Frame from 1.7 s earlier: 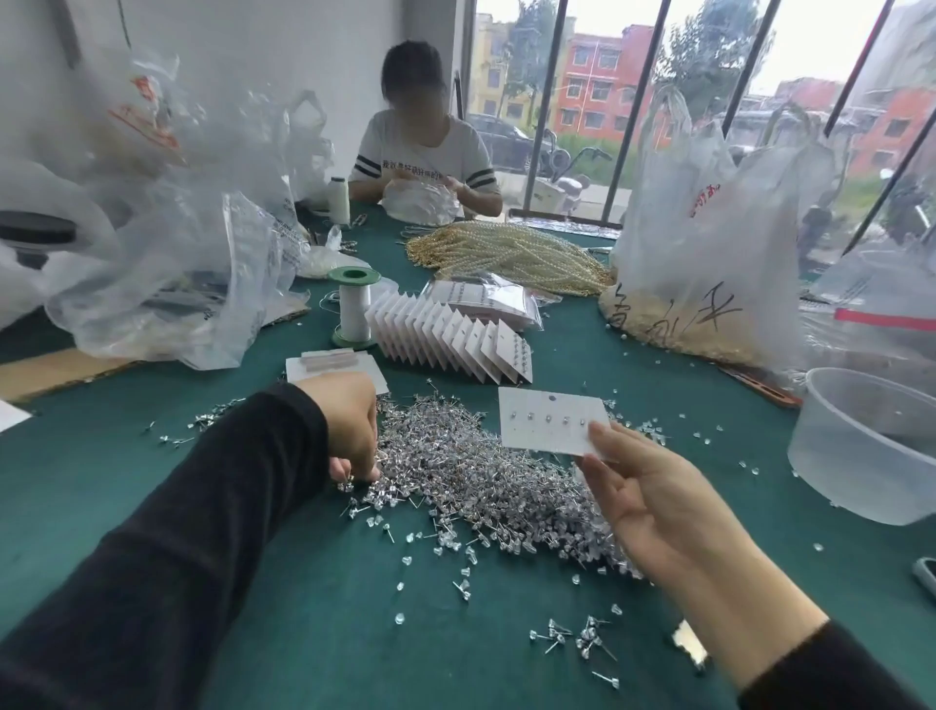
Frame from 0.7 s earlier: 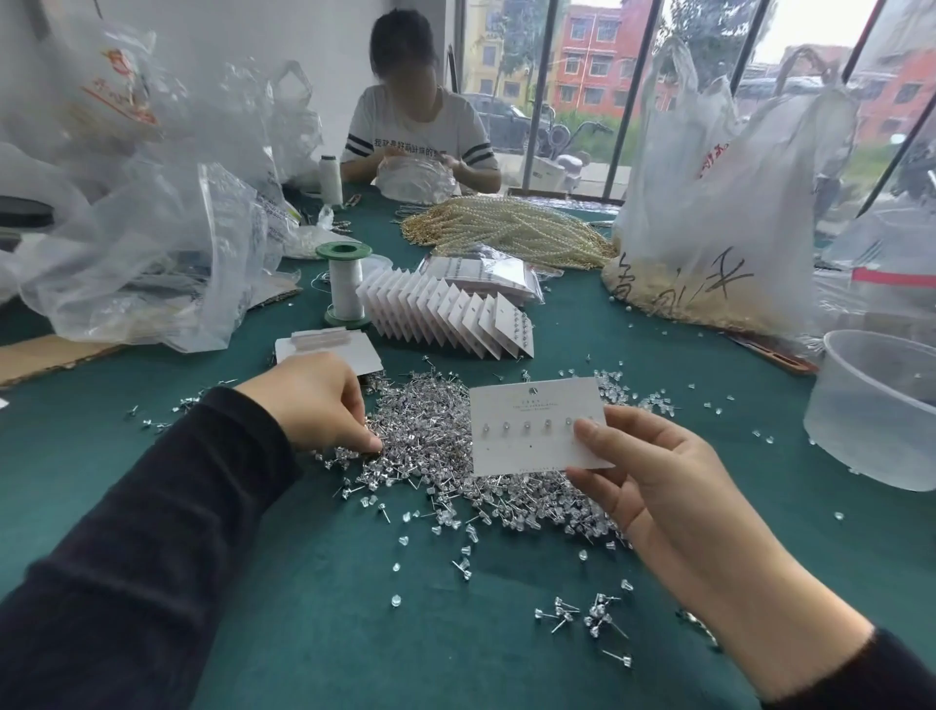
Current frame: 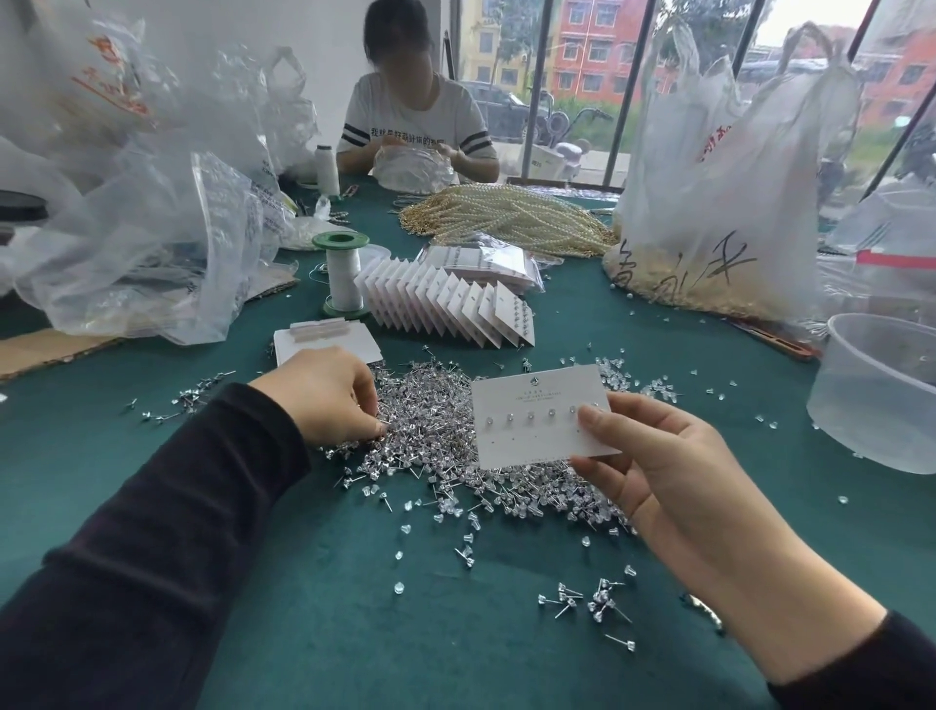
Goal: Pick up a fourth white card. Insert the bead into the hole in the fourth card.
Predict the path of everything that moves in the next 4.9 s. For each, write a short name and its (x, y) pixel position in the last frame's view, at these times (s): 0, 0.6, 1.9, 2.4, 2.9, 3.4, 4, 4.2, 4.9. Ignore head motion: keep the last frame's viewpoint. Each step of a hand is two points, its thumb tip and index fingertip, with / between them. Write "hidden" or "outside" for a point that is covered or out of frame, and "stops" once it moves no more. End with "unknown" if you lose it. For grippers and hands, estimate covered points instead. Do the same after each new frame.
white earring card: (544, 417) (550, 409) (562, 408) (494, 333) (514, 361) (527, 378) (530, 380) stops
left hand: (392, 424)/(381, 419) (431, 382)/(431, 391) (516, 442)/(501, 419) (476, 371)/(475, 408) (492, 394)/(487, 430) (502, 409)/(492, 444) (504, 412)/(498, 444) stops
right hand: (578, 418)/(583, 408) (575, 422)/(580, 407) (586, 411)/(560, 397) (638, 434)/(622, 432) (659, 441)/(654, 438) (649, 464)/(651, 479) (662, 451)/(635, 439) (665, 449)/(639, 435) (663, 442)/(650, 444)

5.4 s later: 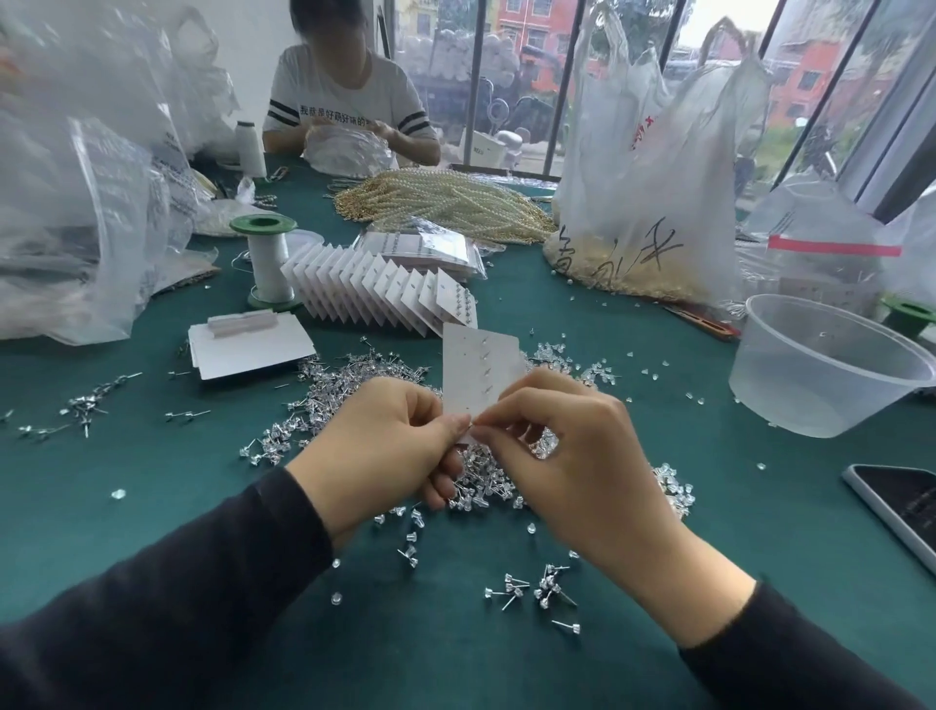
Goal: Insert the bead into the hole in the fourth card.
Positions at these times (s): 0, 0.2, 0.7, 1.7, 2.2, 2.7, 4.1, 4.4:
white earring card: (480, 381) (479, 378) (476, 372) (474, 368) (509, 395) (493, 431) (483, 418) (485, 423)
silver rhinestone stud: hidden hidden hidden hidden (527, 358) (514, 373) hidden hidden
left hand: (469, 412)/(462, 448) (467, 411)/(458, 445) (467, 410)/(462, 450) (465, 405)/(458, 446) (317, 407)/(301, 399) (421, 378)/(412, 378) (493, 370)/(482, 429) (460, 434)/(460, 452)
right hand: (476, 428)/(472, 429) (476, 422)/(475, 425) (473, 431)/(473, 434) (474, 420)/(470, 432) (537, 376)/(530, 375) (537, 405)/(505, 379) (483, 406)/(474, 406) (494, 400)/(479, 384)

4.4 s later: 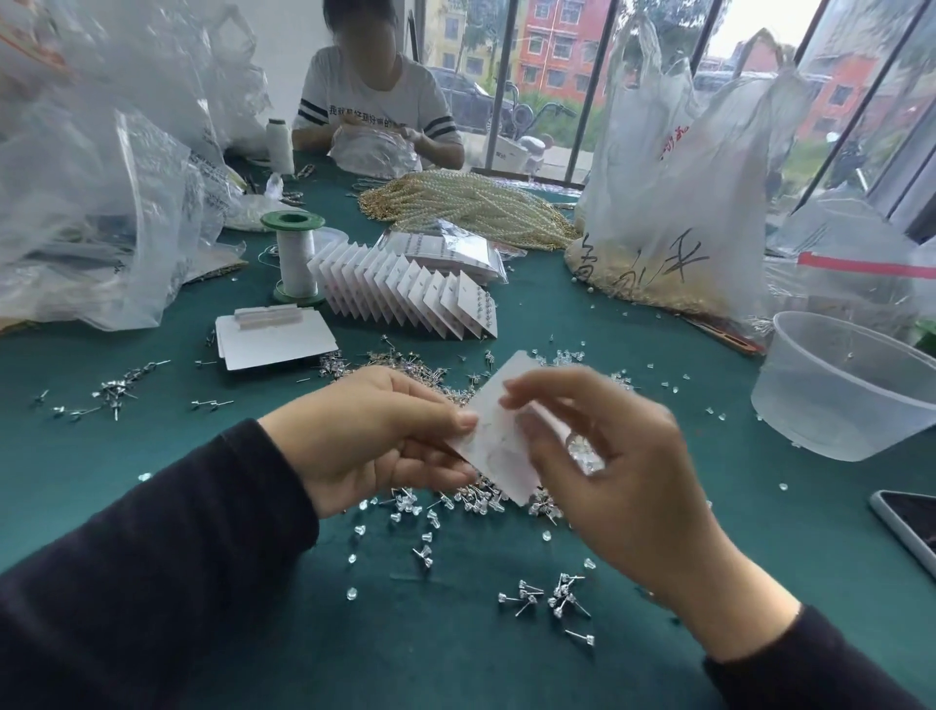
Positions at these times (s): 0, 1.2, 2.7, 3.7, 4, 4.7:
white earring card: (507, 427) (490, 392) (499, 432) (512, 420) (567, 387) (541, 424)
left hand: (482, 437)/(480, 455) (458, 411)/(456, 425) (484, 419)/(492, 456) (467, 362)/(461, 405) (349, 371)/(337, 368) (465, 378)/(465, 379)
right hand: (517, 405)/(503, 388) (603, 392)/(600, 400) (491, 430)/(486, 435) (517, 409)/(511, 413) (569, 366)/(577, 370) (563, 399)/(478, 363)

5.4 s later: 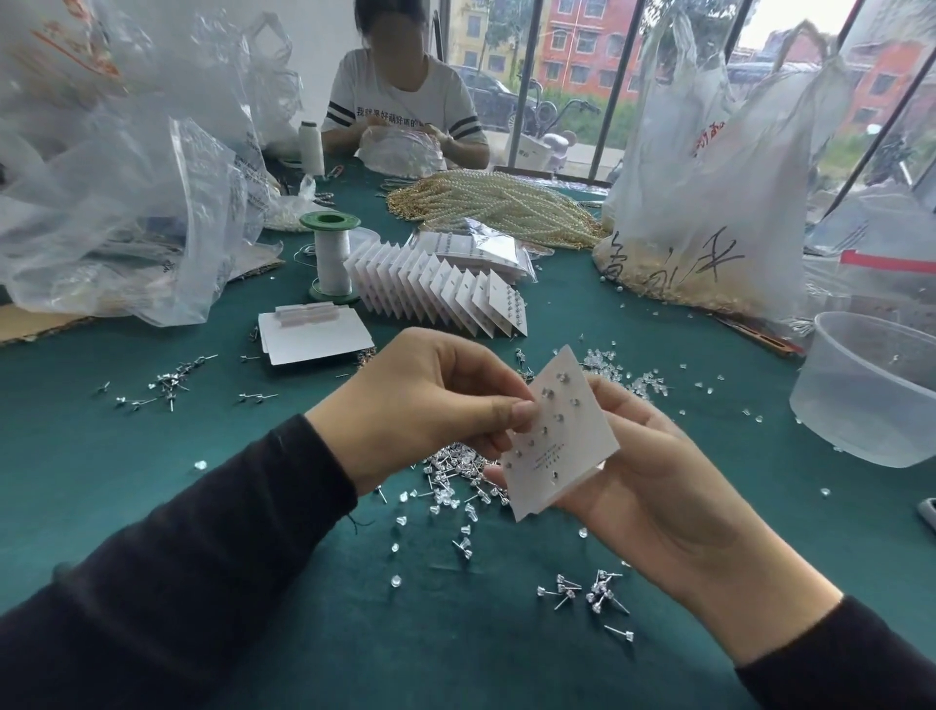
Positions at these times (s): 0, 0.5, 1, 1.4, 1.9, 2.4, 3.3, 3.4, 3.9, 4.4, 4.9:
white earring card: (557, 433) (550, 452) (530, 418) (528, 403) (529, 416) (543, 436) (539, 432) (538, 432) (538, 445) (534, 447) (533, 452)
left hand: (536, 422)/(539, 413) (552, 413)/(552, 446) (500, 431)/(516, 435) (500, 432)/(518, 426) (500, 436)/(517, 441) (516, 452)/(527, 457) (519, 435)/(512, 452) (517, 433)/(517, 452) (523, 431)/(521, 456) (517, 435)/(513, 457) (511, 439)/(513, 459)
right hand: (558, 417)/(537, 397) (542, 421)/(530, 411) (693, 405)/(662, 409) (676, 454)/(666, 465) (675, 416)/(668, 424) (557, 414)/(560, 412) (531, 430)/(531, 429) (530, 430)/(529, 429) (527, 438)/(521, 440) (530, 439)/(526, 444) (526, 443)/(519, 454)

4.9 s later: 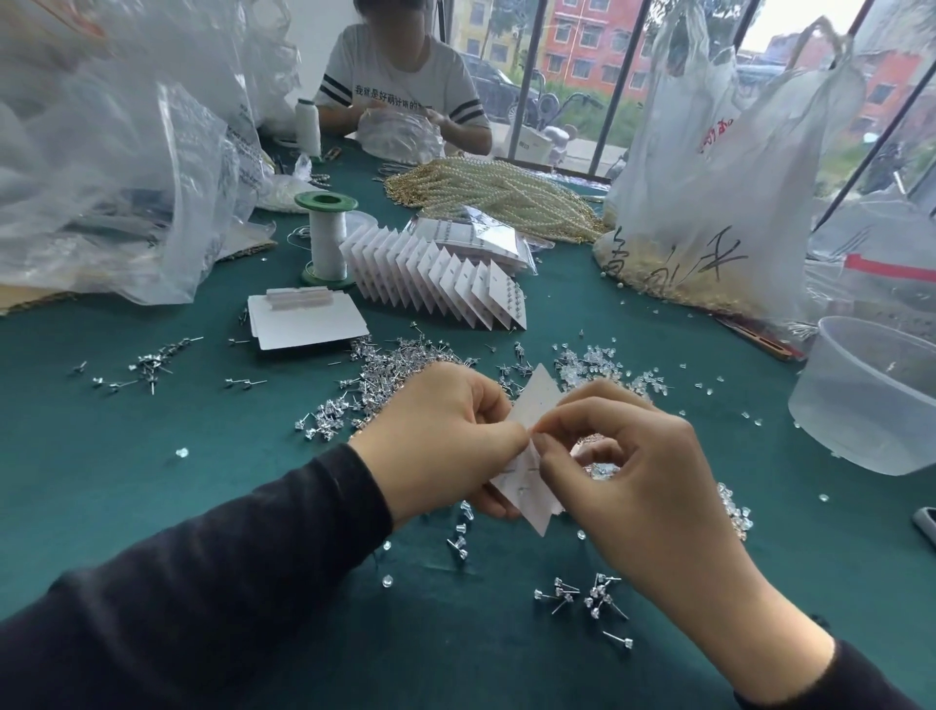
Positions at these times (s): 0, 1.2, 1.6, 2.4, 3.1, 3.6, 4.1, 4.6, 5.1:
white earring card: (534, 449) (583, 402) (573, 411) (571, 419) (570, 422) (568, 424) (556, 432) (549, 445) (552, 432)
silver rhinestone stud: hidden (642, 385) (630, 390) (628, 394) (630, 395) (626, 398) (612, 403) (604, 421) hidden
silver rhinestone stud: hidden (619, 378) (605, 385) (602, 389) (603, 392) (599, 394) (587, 401) (576, 417) hidden
silver rhinestone stud: hidden (596, 372) (582, 380) (578, 386) (578, 390) (574, 390) (560, 398) (550, 411) hidden
left hand: (510, 436)/(513, 456) (311, 422)/(313, 426) (346, 414)/(321, 424) (392, 414)/(384, 409) (372, 402)/(365, 420) (418, 359)/(419, 366) (532, 412)/(528, 396) (556, 427)/(534, 407) (543, 403)/(543, 391)
right hand: (527, 440)/(520, 452) (600, 392)/(544, 368) (591, 401)/(531, 373) (587, 402)/(535, 381) (603, 413)/(532, 374) (600, 412)/(522, 379) (589, 413)/(509, 385) (553, 439)/(498, 411) (569, 406)/(538, 390)

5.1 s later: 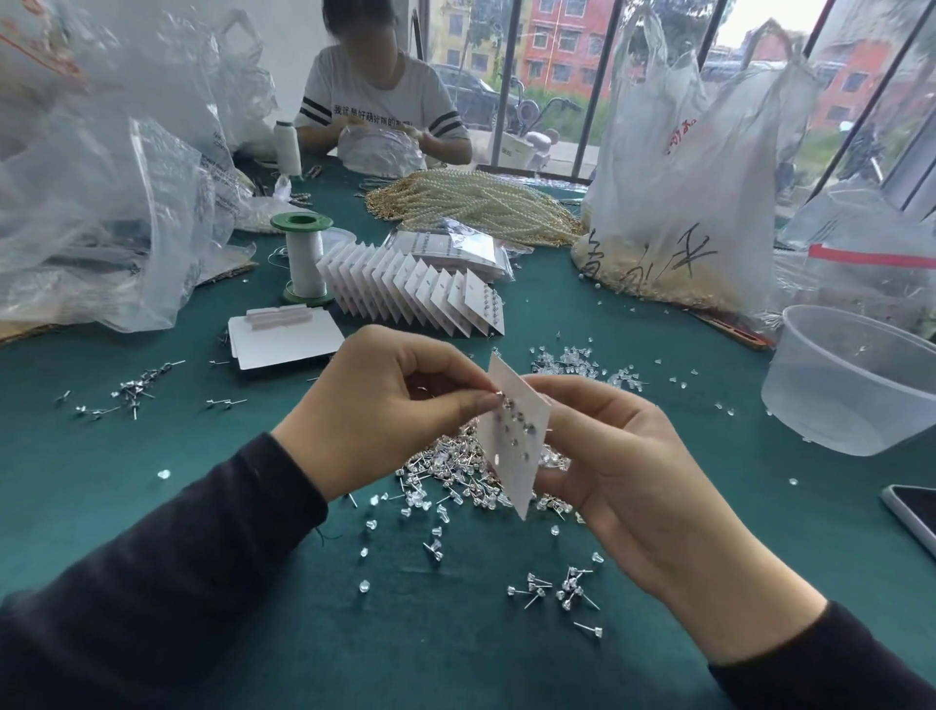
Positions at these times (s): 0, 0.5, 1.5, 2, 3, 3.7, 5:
white earring card: (513, 433) (523, 432) (483, 398) (498, 416) (503, 443) (500, 441) (567, 388)
left hand: (503, 407)/(506, 394) (531, 394)/(518, 429) (465, 370)/(467, 415) (479, 387)/(470, 439) (492, 405)/(480, 462) (495, 399)/(470, 459) (336, 382)/(328, 386)
right hand: (526, 408)/(499, 394) (510, 411)/(510, 415) (641, 458)/(643, 472) (646, 413)/(646, 421) (499, 415)/(502, 428) (497, 424)/(493, 429) (570, 367)/(572, 368)

